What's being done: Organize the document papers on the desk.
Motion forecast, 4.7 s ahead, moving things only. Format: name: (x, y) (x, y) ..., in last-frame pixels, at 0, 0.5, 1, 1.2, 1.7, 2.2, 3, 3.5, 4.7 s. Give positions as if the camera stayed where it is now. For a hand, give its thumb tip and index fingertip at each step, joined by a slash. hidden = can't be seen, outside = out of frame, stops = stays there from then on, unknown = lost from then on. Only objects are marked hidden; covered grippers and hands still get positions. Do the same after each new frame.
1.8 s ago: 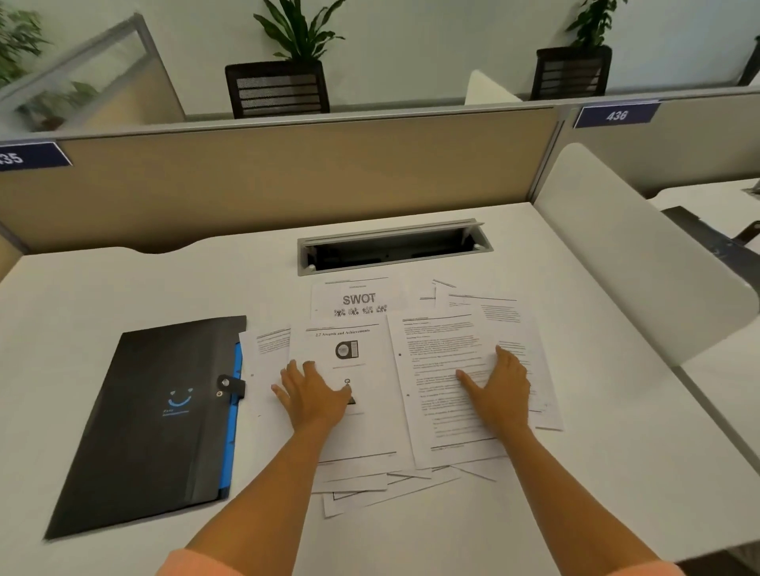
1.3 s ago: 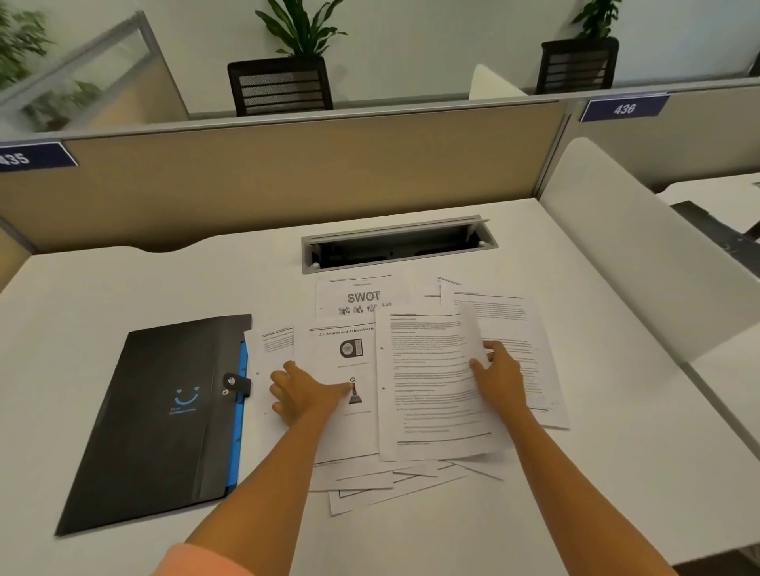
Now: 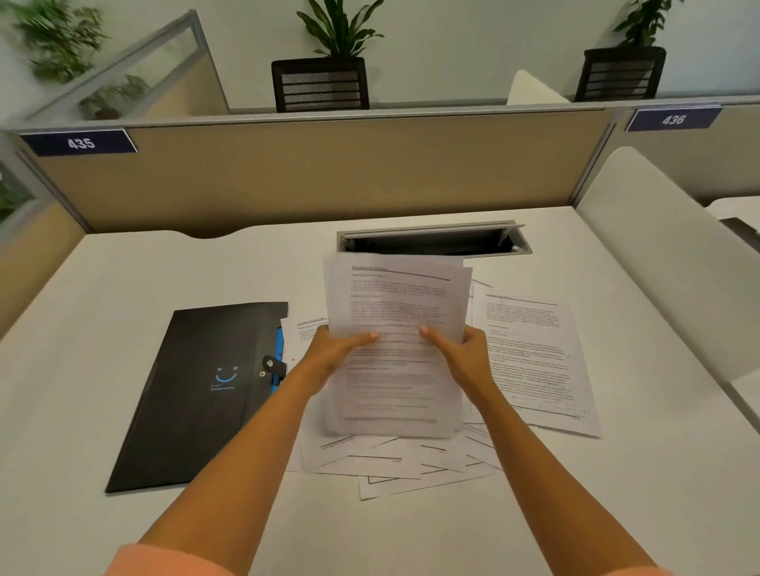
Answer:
dense text printed sheet: (397, 347) (404, 316) (406, 312) (405, 307) (332, 294) (321, 304) (375, 317) (390, 351) hidden
SWOT title sheet: (407, 297) (407, 297) (407, 297) (407, 297) (407, 297) (400, 307) (512, 335) (530, 351) (418, 365)
left hand: (380, 334)/(369, 321) (378, 309)/(368, 291) (389, 323)/(371, 298) (382, 317)/(370, 299) (322, 305)/(305, 309) (314, 315)/(296, 325) (362, 322)/(340, 324) (371, 352)/(361, 344) (363, 352)/(362, 360)
right hand: (423, 330)/(427, 325) (427, 307)/(442, 288) (415, 332)/(429, 309) (418, 331)/(428, 308) (412, 331)/(445, 311) (411, 334)/(447, 315) (550, 346)/(557, 356) (562, 372)/(579, 375) (458, 372)/(465, 356)

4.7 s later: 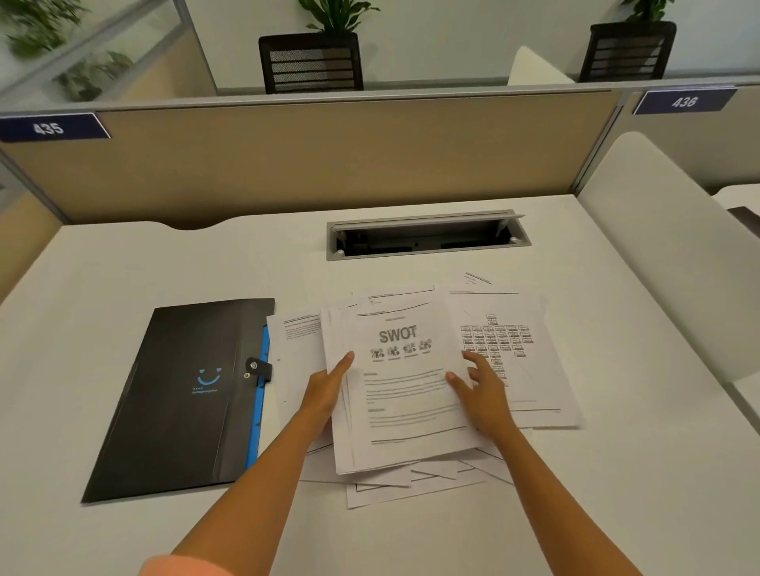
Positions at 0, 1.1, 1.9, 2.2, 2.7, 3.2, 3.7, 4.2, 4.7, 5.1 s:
SWOT title sheet: (404, 380) (385, 377) (330, 316) (286, 306) (258, 335) (263, 334) (253, 334) (317, 370) hidden hidden
organization chart sheet: (508, 356) (498, 350) (478, 327) (417, 333) (344, 378) (338, 383) (376, 350) (466, 304) (383, 366) (356, 383)
left hand: (351, 354)/(351, 362) (365, 379)/(357, 374) (306, 332)/(311, 330) (264, 329)/(279, 330) (240, 354)/(251, 353) (242, 350)/(252, 348) (232, 352)/(240, 349) (284, 375)/(281, 372) (301, 371)/(308, 380) (328, 383)/(319, 377)
right hand: (451, 374)/(458, 357) (504, 370)/(557, 359) (523, 339)/(517, 345) (459, 339)/(456, 343) (372, 373)/(403, 359) (358, 387)/(388, 374) (418, 352)/(422, 349) (494, 332)/(495, 323) (424, 367)/(429, 354) (387, 384)/(396, 364)

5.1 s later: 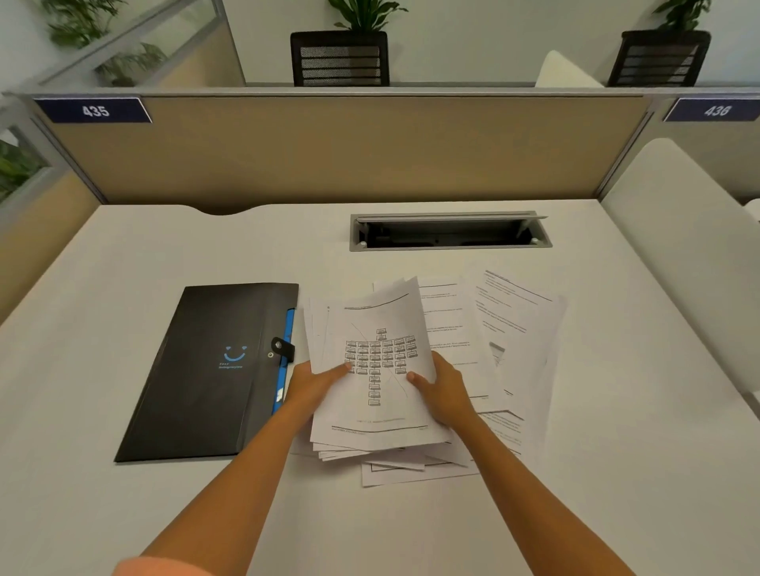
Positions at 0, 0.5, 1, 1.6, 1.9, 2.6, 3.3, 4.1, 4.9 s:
organization chart sheet: (378, 366) (398, 349) (406, 293) (408, 323) (409, 326) (410, 324) (413, 323) (416, 327) (419, 317)
left hand: (350, 365)/(340, 360) (368, 354)/(362, 343) (381, 289)/(360, 281) (376, 272)/(366, 260) (354, 262)/(360, 278) (387, 282)/(371, 270) (388, 278)/(378, 264) (390, 300)/(377, 279) (403, 321)/(380, 300)
right hand: (406, 370)/(415, 353) (423, 343)/(423, 336) (430, 287)/(440, 273) (445, 282)/(455, 263) (446, 294)/(457, 272) (449, 291)/(453, 280) (440, 305)/(453, 278) (430, 325)/(443, 299) (438, 320)/(449, 302)

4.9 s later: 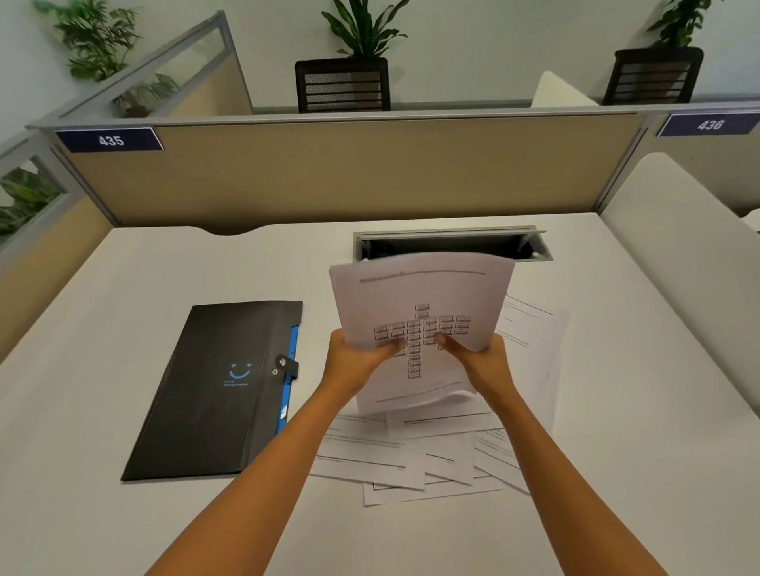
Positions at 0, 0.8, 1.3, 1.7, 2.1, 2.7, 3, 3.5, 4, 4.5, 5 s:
organization chart sheet: (419, 333) (369, 336) (319, 302) (291, 288) (299, 297) (294, 313) (290, 313) (322, 334) (372, 380) hidden hidden
sheet with icon list: (442, 419) (442, 419) (429, 359) (424, 363) (376, 395) (362, 418) (367, 403) (509, 298) (479, 312) (395, 387) (379, 387)
left hand: (403, 337)/(381, 316) (350, 332)/(337, 325) (311, 311)/(297, 310) (285, 304)/(274, 301) (292, 312)/(281, 309) (284, 329)/(273, 324) (279, 329)/(268, 323) (307, 342)/(297, 340) (353, 375)/(345, 363) (340, 362)/(347, 382) (364, 377)/(356, 365)
right hand: (438, 336)/(449, 317) (448, 363)/(492, 343) (443, 371)/(486, 346) (469, 355)/(488, 351) (423, 375)/(431, 380) (379, 415)/(428, 387) (423, 378)/(427, 372) (545, 320)/(547, 317) (514, 333)/(514, 330) (438, 381)/(439, 379) (417, 380)/(443, 355)

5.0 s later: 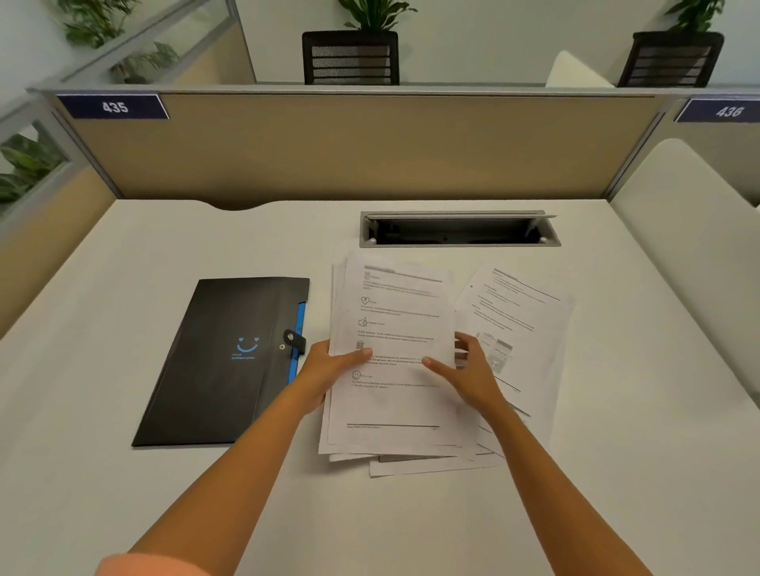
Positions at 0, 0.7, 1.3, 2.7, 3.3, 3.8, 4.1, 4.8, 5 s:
sheet with icon list: (397, 356) (412, 284) (414, 321) (424, 323) (428, 298) (395, 326) (379, 319) (351, 303) (342, 303)
sheet with gray matrix diagram: (515, 333) (515, 333) (515, 333) (515, 333) (515, 333) (515, 333) (510, 314) (500, 317) (498, 319)
left hand: (373, 353)/(364, 342) (378, 286)/(371, 269) (380, 276)/(371, 270) (402, 315)/(388, 292) (392, 298)/(392, 286) (366, 313)/(363, 310) (354, 313)/(348, 308) (331, 308)/(329, 303) (323, 310)/(323, 304)
right hand: (425, 357)/(450, 335) (440, 292)/(453, 277) (443, 300)/(457, 275) (439, 333)/(457, 307) (446, 314)/(455, 298) (504, 337)/(542, 340) (506, 338)/(561, 349) (515, 338)/(557, 342) (542, 335)/(548, 341)

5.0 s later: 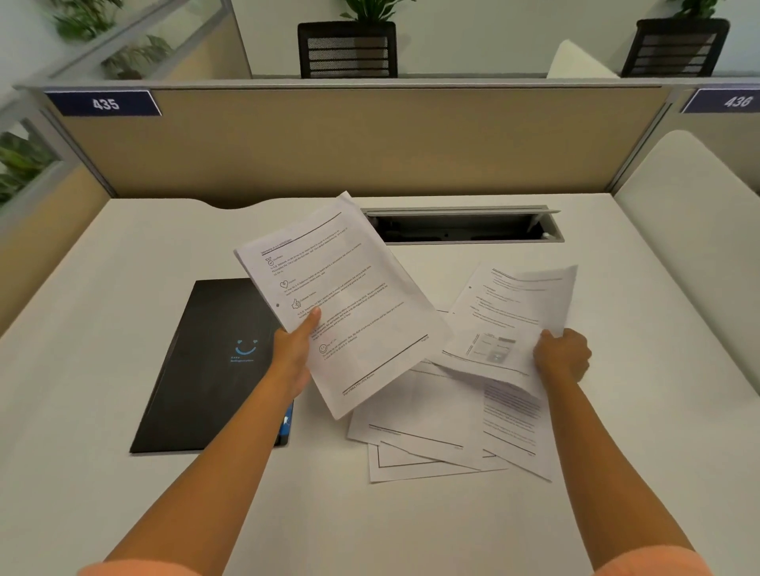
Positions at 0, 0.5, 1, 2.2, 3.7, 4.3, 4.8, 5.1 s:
sheet with gray matrix diagram: (505, 327) (456, 369) (425, 415) (513, 349) (412, 335) (426, 314) (438, 332) (446, 341)
left hand: (323, 313)/(323, 306) (317, 307)/(316, 300) (315, 315)/(313, 306) (314, 320)/(311, 315) (378, 339)/(371, 326) (382, 282)/(375, 265) (390, 296)/(382, 273) (395, 311)/(387, 286)
right hand: (546, 334)/(552, 340) (497, 352)/(500, 356) (451, 375)/(489, 371) (538, 345)/(541, 340) (435, 340)/(461, 317) (438, 301)/(452, 280) (443, 309)/(461, 281) (437, 330)/(452, 301)

